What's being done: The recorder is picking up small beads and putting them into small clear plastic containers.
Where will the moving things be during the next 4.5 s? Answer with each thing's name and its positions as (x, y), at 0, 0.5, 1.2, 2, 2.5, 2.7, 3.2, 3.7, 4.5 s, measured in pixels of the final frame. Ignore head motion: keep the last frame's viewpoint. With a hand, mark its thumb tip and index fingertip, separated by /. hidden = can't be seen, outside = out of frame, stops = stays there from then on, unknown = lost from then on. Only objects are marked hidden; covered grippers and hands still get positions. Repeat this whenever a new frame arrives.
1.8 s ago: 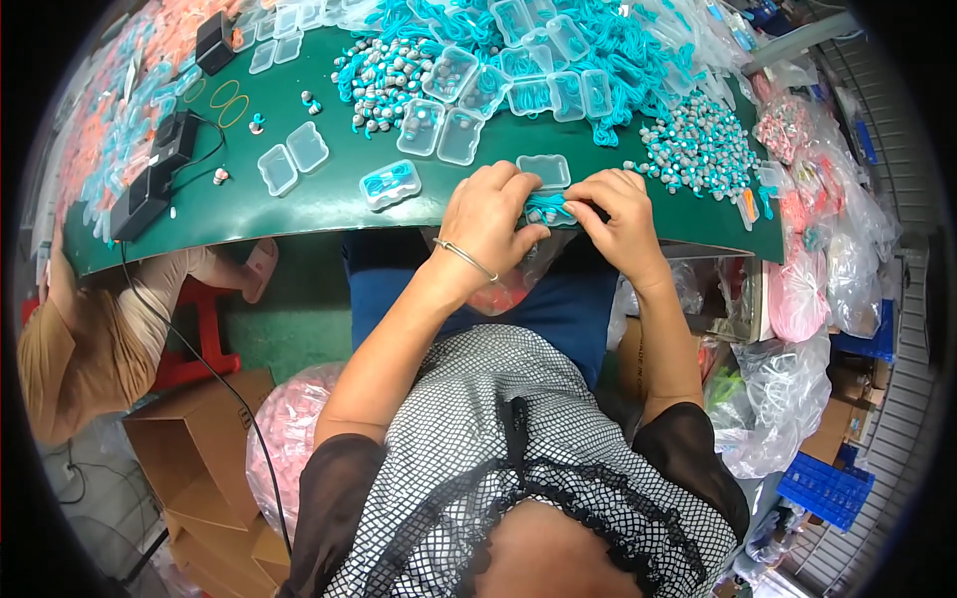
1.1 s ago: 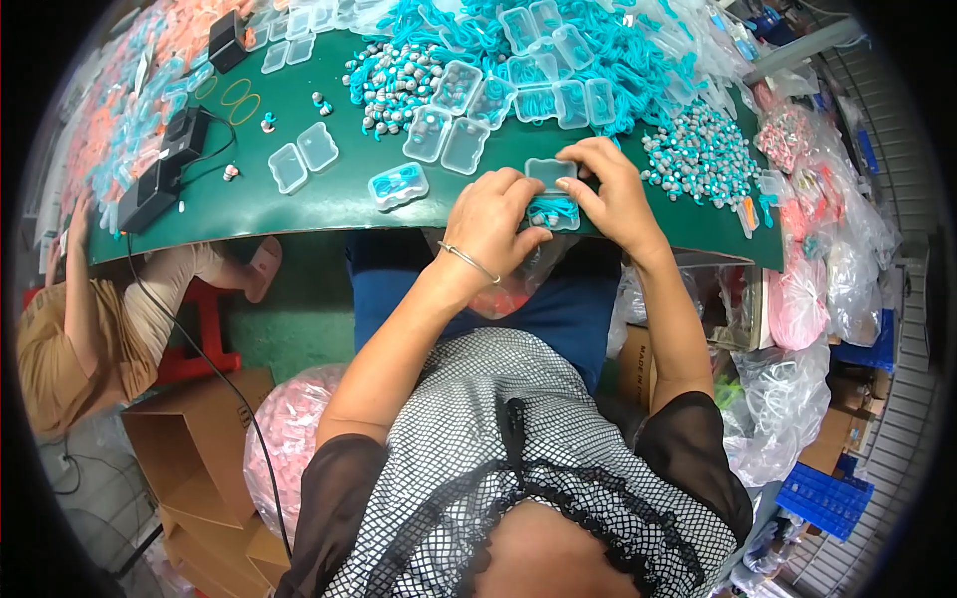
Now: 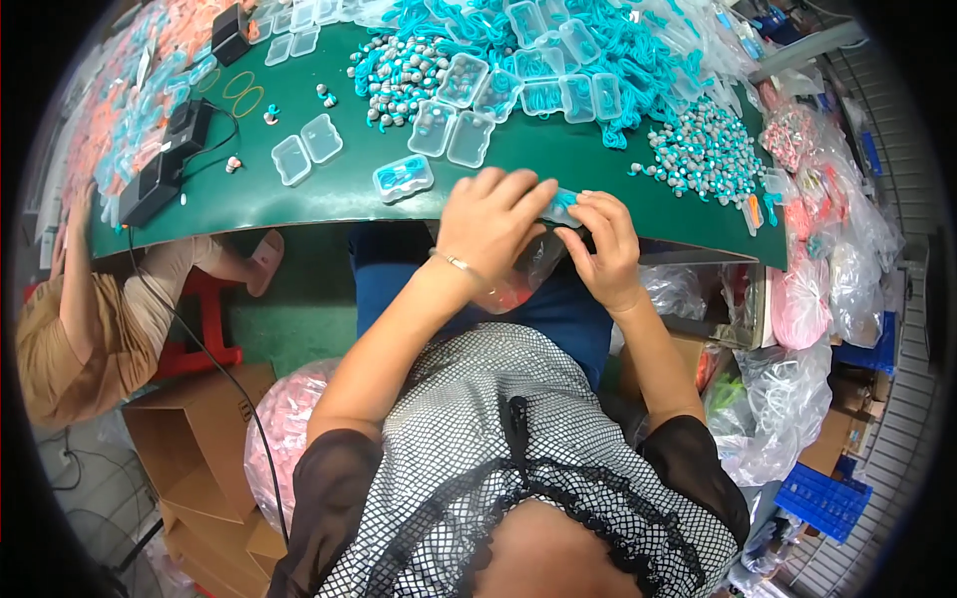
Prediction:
clear hinged plastic container: (558, 206) (493, 226) (406, 180) stops
clear hinged plastic container: (452, 133) (452, 133) (525, 178) (533, 176) (533, 176) (533, 176) (522, 170) (534, 173) (534, 177)
coiled turquoise cord: (562, 199) (498, 187) (403, 175) stops
coiled turquoise cord: hidden hidden hidden hidden hidden hidden (614, 136) (613, 137) (545, 182)
small grey and turquoise bead: hidden hidden hidden (631, 168) (622, 170) (612, 174) (537, 197) stops
left hand: (533, 226)/(542, 180) (489, 239)/(476, 208) (333, 146)/(326, 127) (391, 110)/(392, 95) (506, 201)/(511, 188) (515, 202)/(517, 191) (522, 202)/(520, 187) (521, 211)/(515, 171) (521, 218)/(517, 179)
right hand: (562, 229)/(572, 205) (511, 230)/(504, 201) (540, 214)/(532, 207) (648, 169)/(653, 159) (624, 177)/(623, 164) (606, 182)/(607, 172) (539, 193)/(547, 188) (605, 147)/(613, 146) (571, 186)/(576, 181)

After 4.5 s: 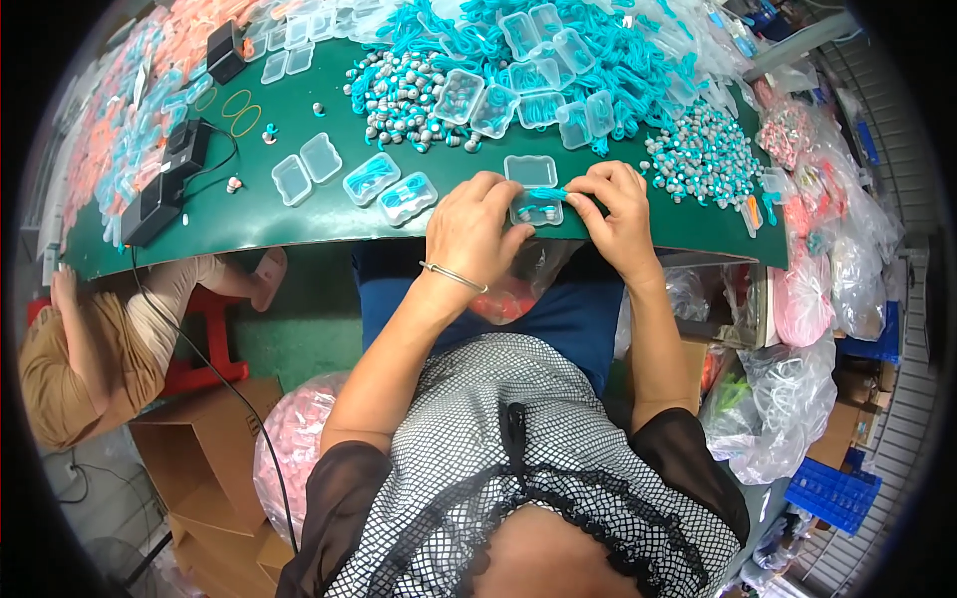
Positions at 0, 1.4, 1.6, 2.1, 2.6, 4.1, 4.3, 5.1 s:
clear hinged plastic container: (534, 190) (544, 202) (544, 203) (541, 206) (427, 184) (370, 174) stops
clear hinged plastic container: (307, 167) (307, 167) (307, 167) (307, 167) (307, 167) (543, 188) stops
left hand: (522, 230)/(516, 192) (531, 229)/(534, 168) (529, 230)/(532, 172) (534, 220)/(528, 194) (426, 205)/(411, 182) (535, 228)/(520, 182) (528, 223)/(521, 182) (463, 151)/(465, 145)
right hand: (571, 197)/(575, 192) (574, 220)/(566, 203) (577, 226)/(567, 205) (551, 219)/(546, 188) (523, 205)/(521, 173) (571, 205)/(575, 190) (552, 202)/(555, 192) (647, 176)/(651, 168)

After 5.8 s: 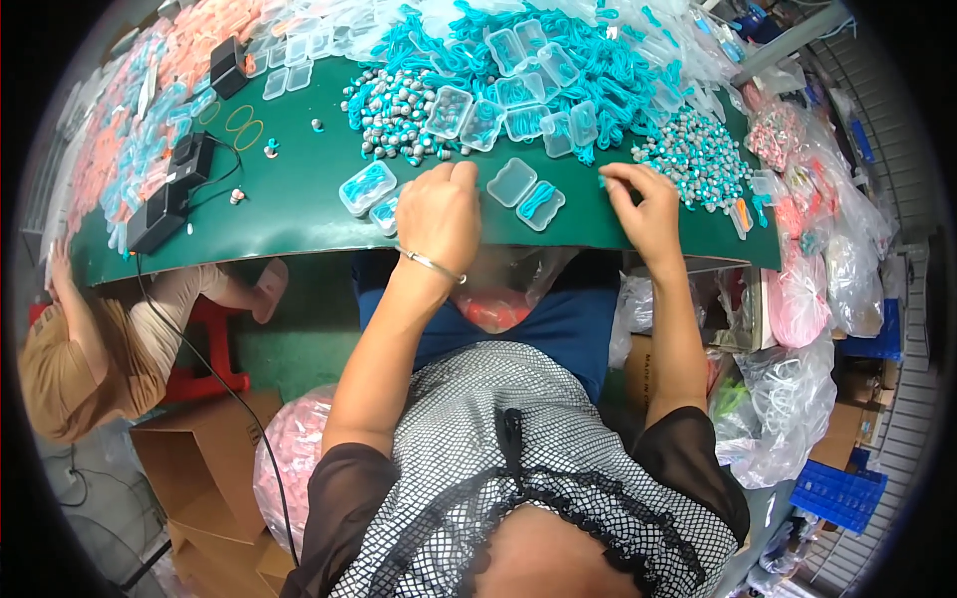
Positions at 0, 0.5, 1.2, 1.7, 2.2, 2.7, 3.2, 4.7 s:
clear hinged plastic container: (366, 187) (366, 187) (366, 187) (366, 187) (366, 187) (366, 187) (366, 187) (283, 189)
clear hinged plastic container: (526, 194) (527, 183) (531, 187) (532, 184) (531, 185) (537, 186) (545, 214) (327, 190)
small grey and turquoise bead: (604, 179) (548, 203) hidden hidden hidden hidden hidden hidden
left hand: (472, 189)/(470, 178) (544, 216)/(537, 209) (547, 230)/(539, 206) (544, 230)/(538, 206) (540, 231)/(538, 211) (539, 228)/(535, 188) (531, 234)/(530, 176) (331, 212)/(320, 172)
right hand: (605, 184)/(605, 175) (554, 205)/(556, 197) (562, 203)/(564, 195) (563, 202)/(564, 195) (560, 205)/(561, 196) (555, 181)/(554, 164) (557, 211)/(558, 189) (398, 217)/(372, 188)

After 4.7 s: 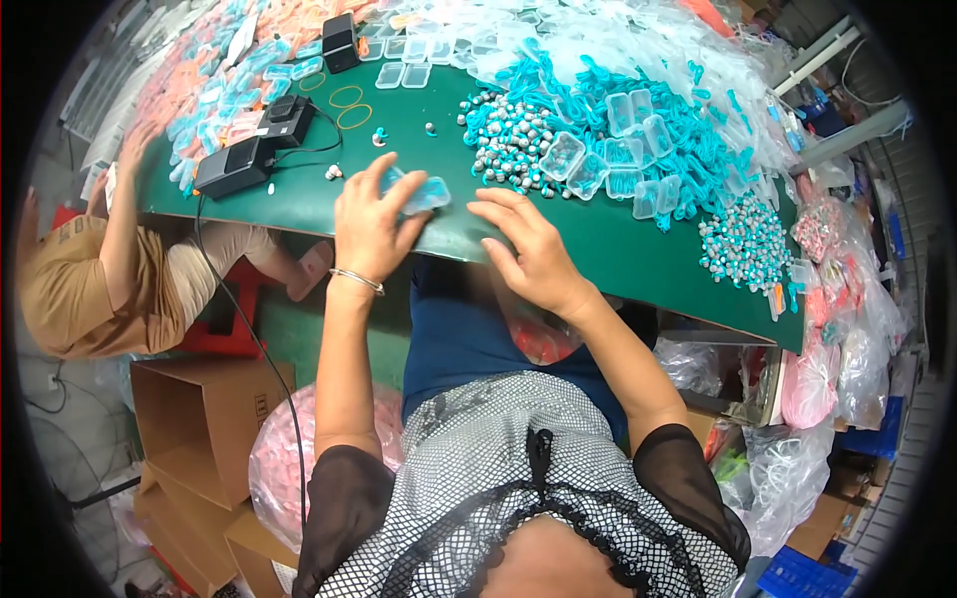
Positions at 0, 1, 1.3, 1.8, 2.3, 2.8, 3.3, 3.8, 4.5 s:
clear hinged plastic container: (426, 194) (430, 170) stops
clear hinged plastic container: (576, 166) (560, 203) (578, 204) (622, 252) (627, 262) (623, 245) (611, 252) (625, 256) (624, 250)
small grey and turquoise bead: hidden hidden hidden hidden hidden hidden hidden (702, 262) (635, 273)
left hand: (422, 215)/(424, 176) (479, 211)/(486, 191) (517, 201)/(514, 185) (511, 191)/(508, 189) (530, 230)/(527, 225) (530, 226)/(526, 216) (560, 246)/(558, 238) (598, 248)/(597, 241) (621, 276)/(617, 263)
right hand: (494, 239)/(479, 207) (582, 208)/(580, 187) (589, 214)/(588, 202) (645, 254)/(642, 240) (637, 280)/(644, 269) (617, 275)/(630, 266) (693, 261)/(697, 255) (695, 266)/(700, 258) (637, 270)/(639, 266)

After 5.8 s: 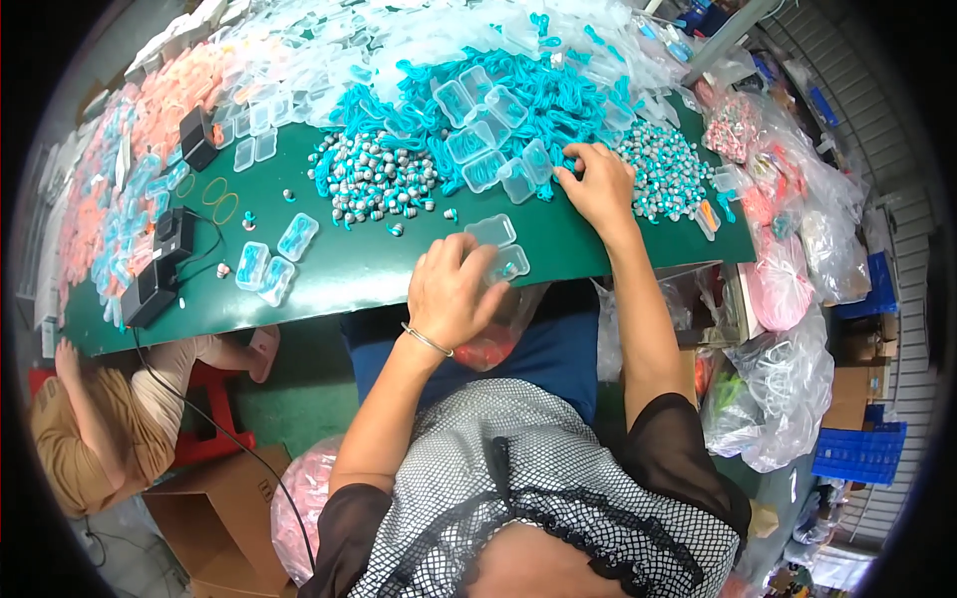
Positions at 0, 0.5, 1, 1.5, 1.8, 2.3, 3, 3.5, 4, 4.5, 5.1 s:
clear hinged plastic container: (498, 248) (500, 249) (501, 249) (496, 249) (501, 250) (501, 265) (501, 266) (446, 290) (316, 260) stops
clear hinged plastic container: (526, 170) (526, 170) (526, 170) (526, 170) (526, 170) (526, 170) (526, 170) (526, 170) (520, 171) (528, 240) (518, 242)
coiled turquoise cord: hidden hidden (576, 183) (494, 259) (503, 258) (500, 262) hidden hidden (314, 256) stops
left hand: (499, 286)/(492, 250) (503, 286)/(494, 251) (500, 288)/(493, 248) (498, 287)/(490, 238) (500, 286)/(489, 242) (499, 288)/(480, 260) (489, 287)/(486, 251) (448, 300)/(434, 278) (323, 277)/(307, 261) (432, 247)/(432, 229) (457, 234)/(459, 224)
right hand: (561, 172)/(568, 157) (566, 170)/(572, 162) (570, 197)/(576, 186) (515, 259)/(512, 247) (512, 230)/(508, 210) (524, 251)/(527, 243) (511, 283)/(515, 264) (460, 293)/(454, 268) (528, 183)/(521, 142) (552, 240)/(539, 233) (548, 233)/(531, 224)

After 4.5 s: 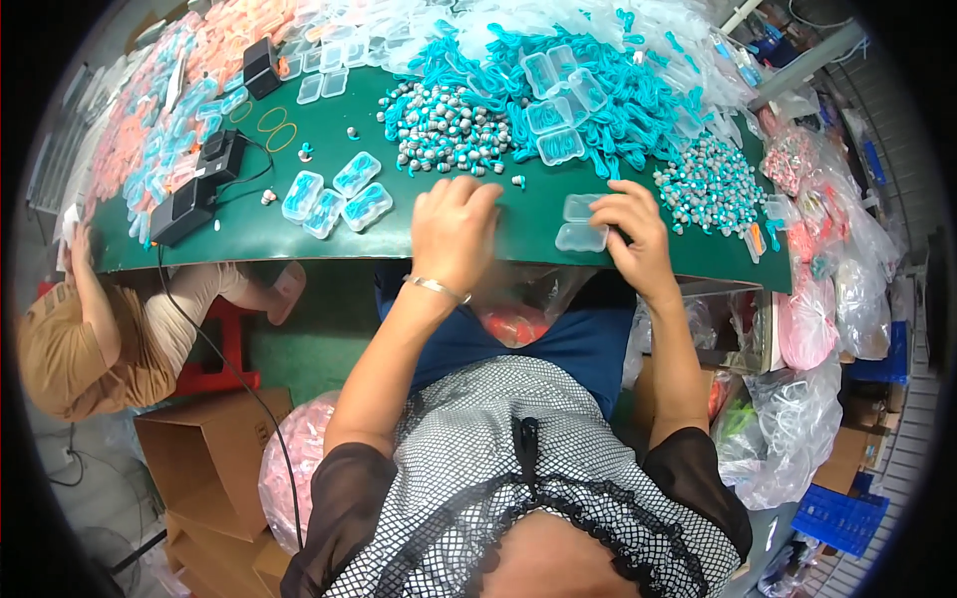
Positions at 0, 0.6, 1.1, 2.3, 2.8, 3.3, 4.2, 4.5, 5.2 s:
clear hinged plastic container: (585, 223) (575, 223) (570, 215) (580, 214) (574, 214) (575, 213) (481, 228) (405, 214) (387, 224)
clear hinged plastic container: (555, 130) (555, 130) (555, 130) (555, 130) (555, 130) (555, 130) (555, 130) (554, 133) (563, 150)
coiled turquoise cord: hidden hidden hidden (615, 171) (570, 223) (576, 223) (480, 224) (402, 210) hidden
small grey and turquoise bead: hidden (527, 205) (534, 212) (579, 232) hidden hidden hidden hidden hidden
left hand: (490, 210)/(495, 192) (517, 203)/(521, 193) (525, 216)/(524, 205) (563, 248)/(564, 210) (563, 248)/(562, 209) (563, 246)/(561, 211) (471, 250)/(459, 228) (404, 232)/(391, 210) (464, 188)/(463, 179)
right hand: (609, 226)/(598, 217) (606, 219)/(591, 207) (552, 237)/(582, 225) (617, 180)/(624, 172) (592, 232)/(592, 222) (592, 206)/(591, 187) (531, 231)/(525, 204) (564, 149)/(574, 108) (580, 184)/(577, 176)

